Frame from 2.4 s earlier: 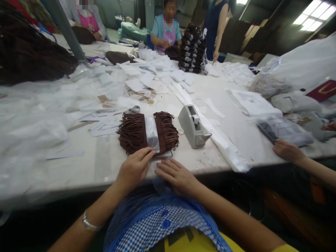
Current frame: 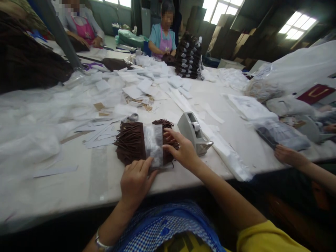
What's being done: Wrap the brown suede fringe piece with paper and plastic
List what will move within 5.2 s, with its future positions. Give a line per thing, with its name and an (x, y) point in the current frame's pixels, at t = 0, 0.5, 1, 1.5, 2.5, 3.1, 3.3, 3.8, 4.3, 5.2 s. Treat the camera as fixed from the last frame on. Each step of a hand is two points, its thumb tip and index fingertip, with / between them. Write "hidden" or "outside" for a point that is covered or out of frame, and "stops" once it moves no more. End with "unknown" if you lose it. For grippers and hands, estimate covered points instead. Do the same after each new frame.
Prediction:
translucent plastic strip: (156, 147) (161, 149) (160, 150) (156, 149) (149, 149) (149, 147) (149, 147) (146, 142) stops
piece of clear tape: hidden hidden hidden hidden hidden hidden hidden hidden (205, 135) (216, 153)
left hand: (156, 169)/(151, 158) (153, 169)/(153, 160) (153, 170)/(153, 160) (153, 170)/(153, 157) (148, 176)/(149, 168) (151, 162)/(150, 156) (151, 162)/(151, 156) (150, 157)/(153, 145) (151, 158)/(152, 145) (154, 159)/(153, 145)
right hand: (164, 148)/(166, 132) (171, 163)/(168, 152) (167, 167)/(164, 154) (175, 147)/(174, 135) (147, 136)/(145, 127) (147, 133)/(144, 123) (148, 132)/(145, 122) (166, 127)/(164, 117) (207, 137)/(203, 139) (221, 157)/(214, 158)

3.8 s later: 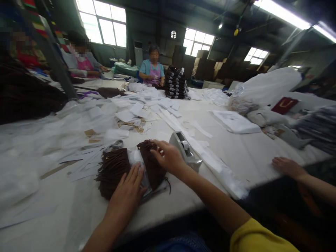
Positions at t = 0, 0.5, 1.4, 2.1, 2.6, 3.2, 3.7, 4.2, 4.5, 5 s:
translucent plastic strip: (138, 167) (138, 167) (138, 167) (139, 169) (139, 169) (140, 175) (140, 177) (141, 175) (141, 175) (140, 172)
piece of clear tape: hidden (194, 154) (207, 173) (135, 152) (134, 153) hidden hidden hidden hidden hidden
left hand: (142, 184)/(144, 169) (143, 184)/(144, 169) (145, 185)/(144, 169) (142, 186)/(146, 170) (142, 187)/(145, 169) (129, 197)/(131, 180) (119, 181)/(128, 176) (126, 158)/(133, 152) (84, 175)/(88, 174) (105, 174)/(109, 171)
right hand: (155, 150)/(153, 140) (195, 156)/(193, 158) (212, 177)/(205, 178) (136, 156)/(142, 153) (133, 153)/(135, 146) (140, 176)/(135, 159) (139, 176)/(134, 159) (139, 176)/(134, 160) (139, 177)/(135, 160) (160, 151)/(161, 152)

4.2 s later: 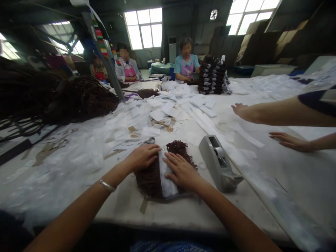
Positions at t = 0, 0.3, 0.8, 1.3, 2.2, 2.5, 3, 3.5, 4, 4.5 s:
translucent plastic strip: (167, 175) (167, 175) (166, 172) (166, 171) (162, 172) stops
left hand: (155, 157)/(162, 152) (125, 164)/(128, 163) (139, 167)/(141, 165) (144, 162)/(147, 158) (148, 168)/(154, 164) (151, 169)/(160, 165) (149, 178)/(157, 173) (137, 188)/(142, 180) (127, 193)/(135, 186) (118, 194)/(116, 197)
right hand: (165, 176)/(162, 159) (165, 176)/(163, 159) (188, 155)/(188, 155) (194, 147)/(187, 146) (199, 157)/(191, 157) (190, 159)/(186, 161) (200, 168)/(191, 167) (202, 183)/(190, 179) (193, 192)/(181, 188) (181, 196)/(171, 192)

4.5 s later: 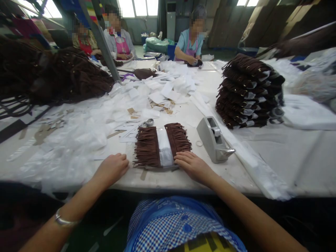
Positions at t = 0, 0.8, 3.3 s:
left hand: (126, 166)/(124, 168) (152, 144)/(157, 142) (143, 172)/(148, 173)
right hand: (181, 165)/(173, 162) (173, 142)/(170, 139) (165, 124)/(167, 126)

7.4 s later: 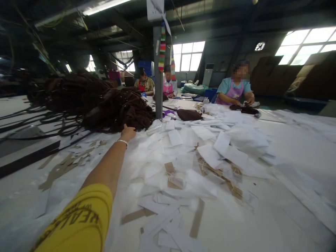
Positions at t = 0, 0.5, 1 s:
brown suede fringe piece: (131, 114) (134, 112) (117, 85)
left hand: (137, 129)/(134, 127) (133, 119)/(133, 118) (89, 49)/(91, 45)

